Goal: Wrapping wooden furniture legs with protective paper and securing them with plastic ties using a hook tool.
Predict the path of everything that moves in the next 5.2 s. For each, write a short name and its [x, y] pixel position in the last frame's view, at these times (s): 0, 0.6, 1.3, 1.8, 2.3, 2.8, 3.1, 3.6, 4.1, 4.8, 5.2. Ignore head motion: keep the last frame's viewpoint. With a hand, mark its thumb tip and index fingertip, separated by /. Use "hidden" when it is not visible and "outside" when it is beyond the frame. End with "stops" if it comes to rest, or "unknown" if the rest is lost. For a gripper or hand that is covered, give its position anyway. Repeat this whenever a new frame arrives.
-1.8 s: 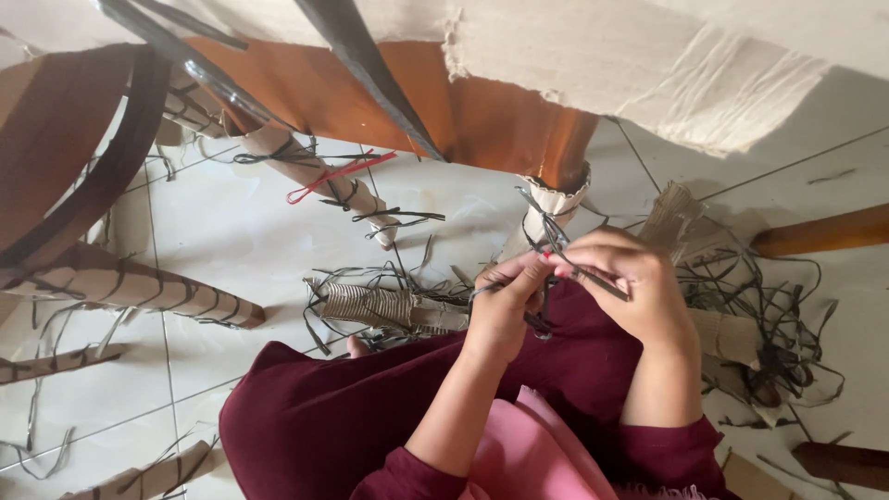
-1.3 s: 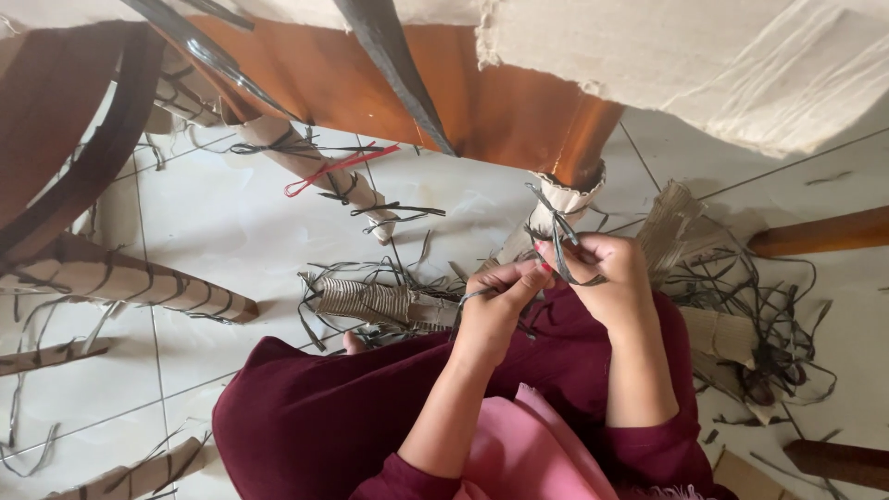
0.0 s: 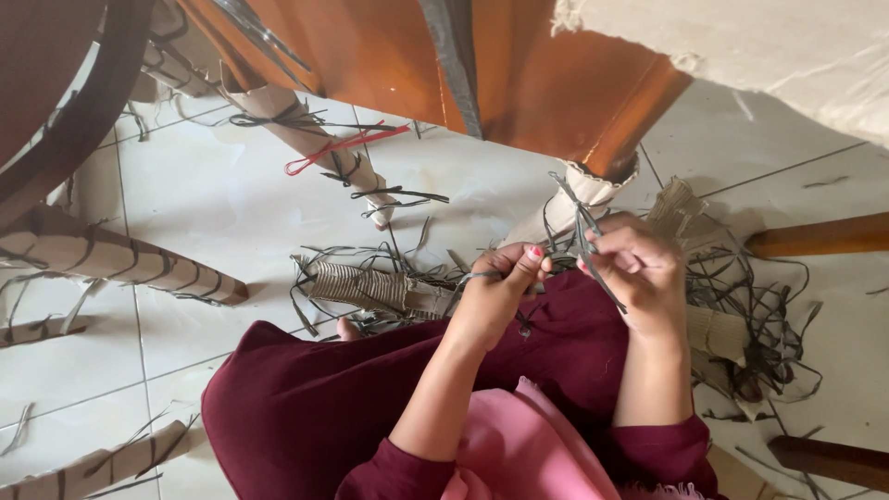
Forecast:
gray plastic tie with a wide shiny end: [553, 254] [548, 236] [553, 239] [552, 237] [549, 245] [541, 235] [549, 230] [548, 235] [549, 234] [546, 238] [559, 234]
left hand: [539, 247]/[552, 270] [502, 194]/[520, 213] [548, 234]/[536, 222] [546, 230]/[542, 229] [543, 240]/[554, 242] [546, 236]/[547, 235] [543, 228]/[541, 217] [533, 246]/[531, 229] [548, 242]/[525, 217] [529, 233]/[502, 216] [527, 219]/[498, 214]
right hand: [587, 259]/[598, 258] [599, 255]/[600, 259] [565, 249]/[570, 241] [567, 269]/[568, 267] [549, 261]/[553, 254] [552, 241]/[561, 245] [558, 227]/[558, 240] [566, 231]/[558, 237] [562, 238]/[558, 240] [561, 247]/[572, 244] [588, 242]/[597, 246]

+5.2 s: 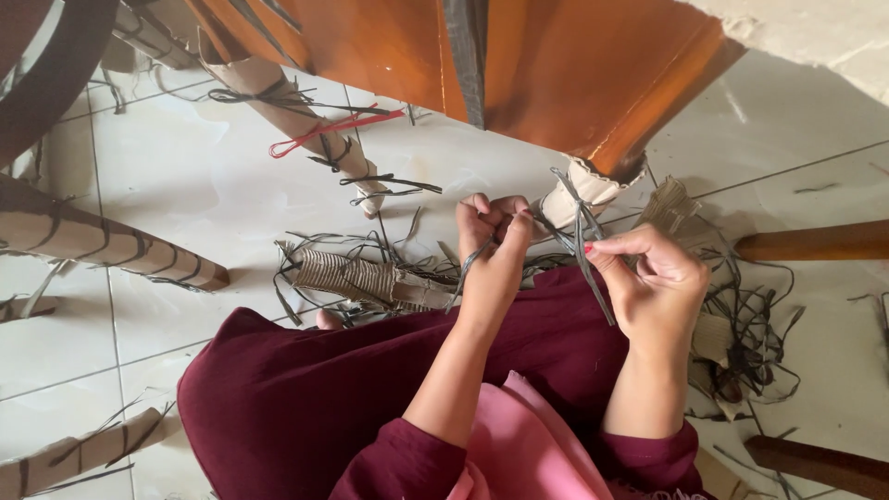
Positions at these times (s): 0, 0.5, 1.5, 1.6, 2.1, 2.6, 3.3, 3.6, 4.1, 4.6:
thin dark gray plastic tie: hidden hidden hidden hidden hidden [506, 188] [523, 238] [535, 259] [533, 269] [528, 265]
left hand: [523, 214]/[492, 209] [501, 214]/[486, 206] [538, 240]/[512, 207] [539, 235]/[518, 204] [545, 231]/[528, 202] [512, 187]/[527, 185] [522, 249]/[535, 240] [535, 274]/[533, 270] [524, 266]/[540, 275] [532, 264]/[543, 266]
right hand: [583, 241]/[593, 245] [581, 252]/[589, 251] [612, 225]/[611, 220] [582, 223]/[577, 223] [561, 228]/[556, 234] [556, 240]/[555, 241] [554, 224]/[556, 243] [555, 260]/[547, 263] [552, 301]/[538, 300] [540, 288]/[533, 274]

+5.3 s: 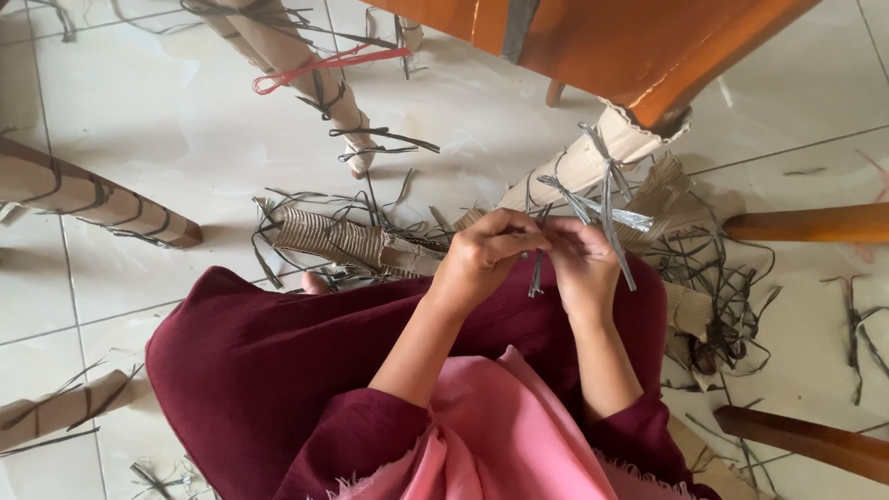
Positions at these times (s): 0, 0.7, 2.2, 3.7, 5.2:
thin dark gray plastic tie: [539, 243] [535, 230] [506, 219] [530, 235] [539, 210]
left hand: [529, 235]/[547, 241] [527, 237]/[545, 244] [480, 213]/[468, 210] [540, 213]/[540, 204] [529, 210]/[529, 203]
right hand: [541, 232]/[538, 223] [553, 233]/[553, 221] [577, 168]/[572, 178] [519, 262]/[521, 266] [549, 208]/[566, 192]

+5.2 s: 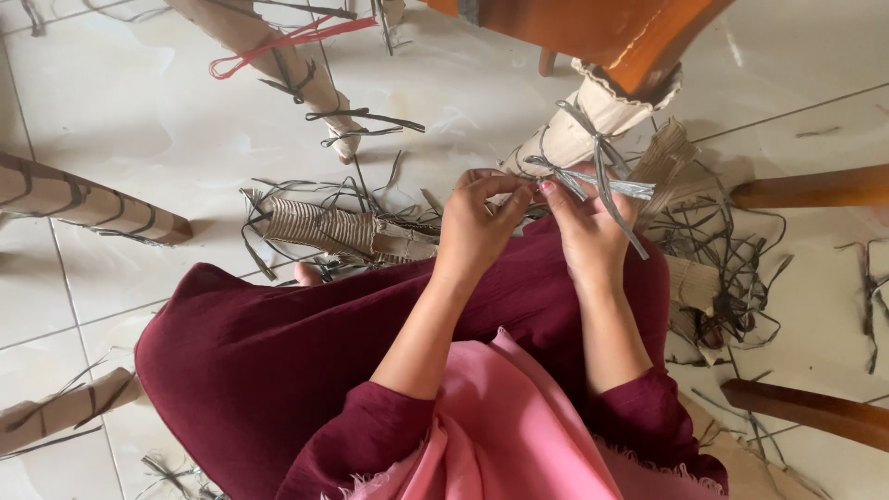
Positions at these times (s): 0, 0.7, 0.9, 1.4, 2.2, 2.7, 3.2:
thin dark gray plastic tie: [532, 186] [538, 186] [524, 189] [513, 183] [525, 170] stops
left hand: [521, 187]/[521, 180] [525, 186]/[528, 182] [507, 186]/[506, 183] [496, 186]/[494, 187] [449, 326]/[449, 327] [449, 335]/[454, 331] [448, 338]/[455, 329]
right hand: [542, 183]/[559, 165] [544, 190]/[554, 172] [533, 197]/[551, 177] [569, 156]/[598, 156] [431, 276]/[430, 270] [363, 234]/[356, 216] [381, 208]/[379, 207]

